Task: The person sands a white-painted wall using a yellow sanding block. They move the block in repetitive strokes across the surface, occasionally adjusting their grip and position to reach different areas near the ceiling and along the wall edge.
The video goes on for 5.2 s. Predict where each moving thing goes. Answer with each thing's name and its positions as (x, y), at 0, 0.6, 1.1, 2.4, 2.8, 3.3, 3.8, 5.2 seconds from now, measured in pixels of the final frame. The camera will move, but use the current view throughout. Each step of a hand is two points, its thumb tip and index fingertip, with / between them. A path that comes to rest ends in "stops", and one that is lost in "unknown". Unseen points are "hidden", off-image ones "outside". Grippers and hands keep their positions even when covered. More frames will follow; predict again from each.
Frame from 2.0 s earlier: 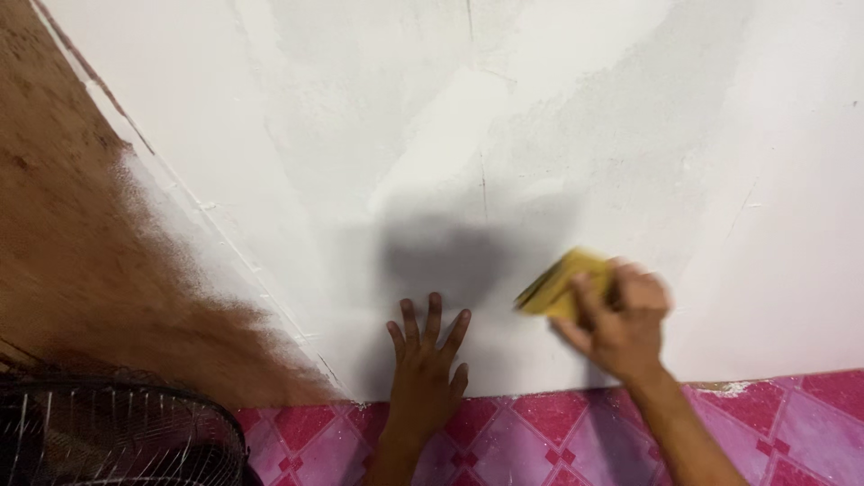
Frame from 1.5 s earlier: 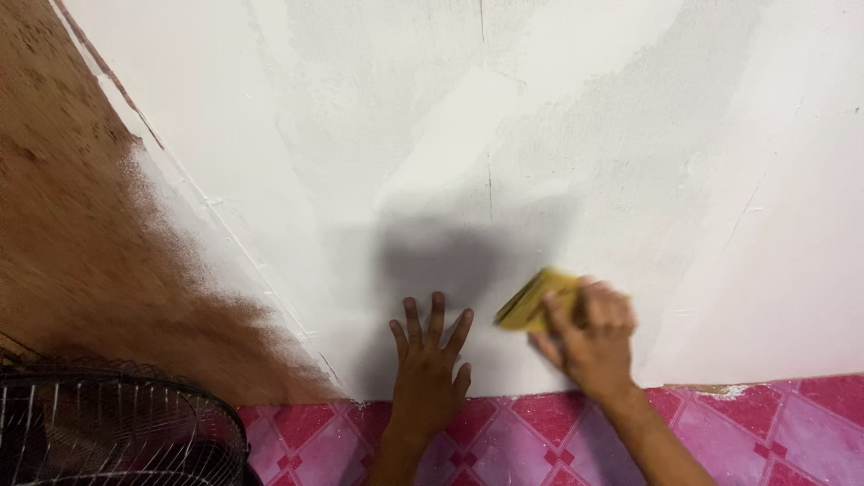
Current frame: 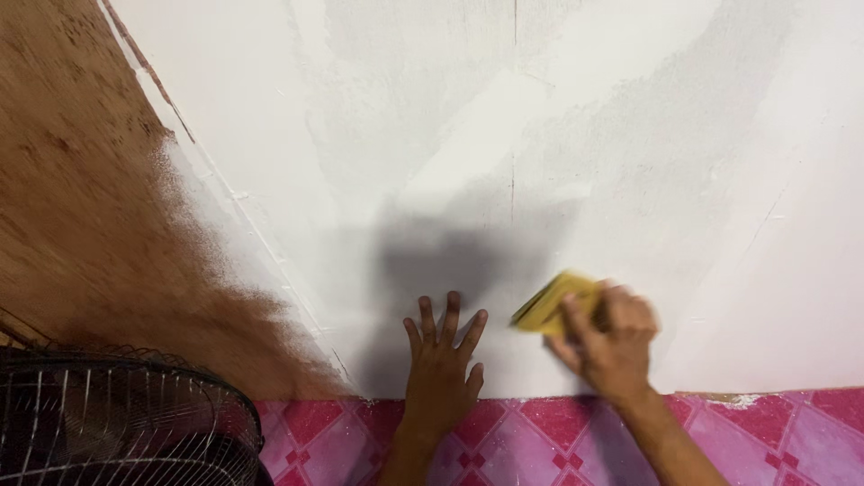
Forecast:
yellow sanding block: (560, 305) (671, 261) (605, 290) (545, 337) (663, 265) (625, 264) (534, 353) (548, 321)
left hand: (478, 365)/(482, 313) (484, 367)/(486, 314) (469, 352)/(465, 305) (460, 354)/(468, 304) stops
right hand: (546, 337)/(568, 296) (621, 285)/(698, 249) (578, 323)/(621, 278) (534, 364)/(529, 325) (612, 281)/(694, 252) (595, 296)/(645, 251) (533, 377)/(510, 346) (544, 348)/(547, 314)

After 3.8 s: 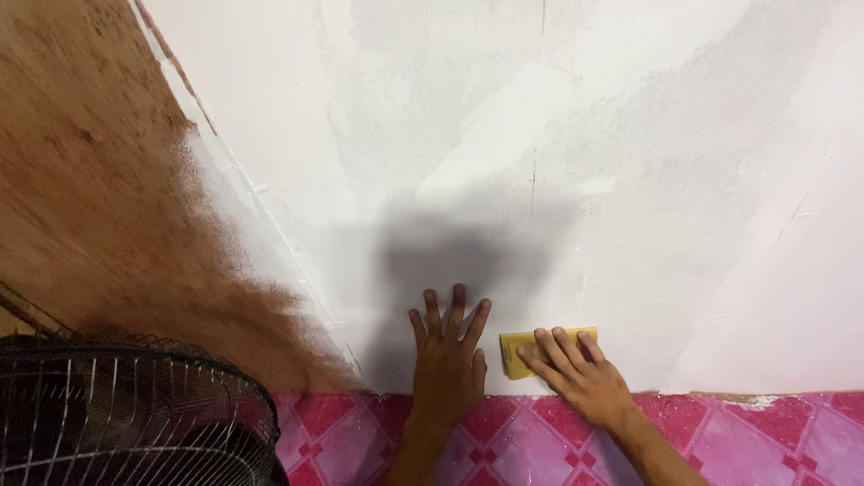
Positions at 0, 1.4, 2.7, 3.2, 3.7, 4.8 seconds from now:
yellow sanding block: (547, 351) (562, 319) (689, 268) (575, 314) (549, 347) (568, 328)
right hand: (545, 375)/(522, 343) (557, 346)/(561, 311) (635, 296)/(723, 256) (568, 345)/(581, 305) (537, 376)/(530, 341) (564, 355)/(573, 315)

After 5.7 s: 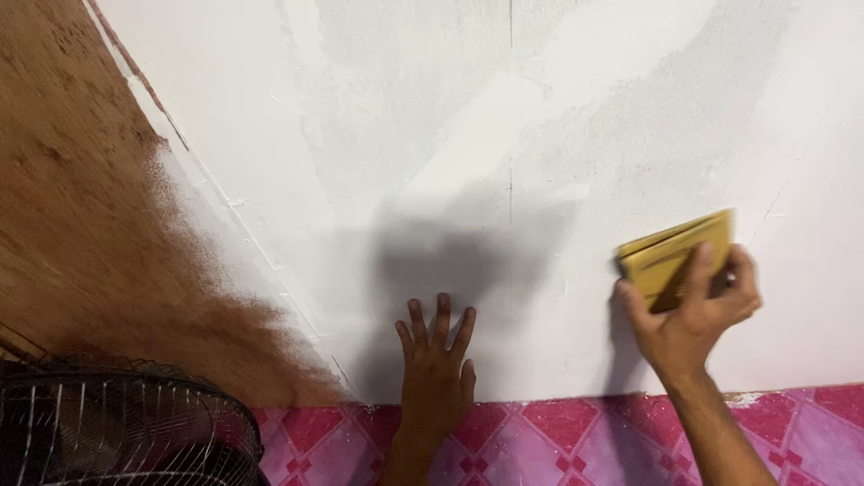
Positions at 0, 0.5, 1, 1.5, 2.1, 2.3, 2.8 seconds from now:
yellow sanding block: (674, 258) (534, 359) (577, 291) (571, 288) (521, 360) (570, 294) (531, 324)
right hand: (611, 291)/(675, 248) (541, 375)/(508, 354) (559, 325)/(599, 279) (559, 326)/(583, 273) (542, 379)/(499, 356) (567, 330)/(583, 286) (525, 354)/(532, 317)

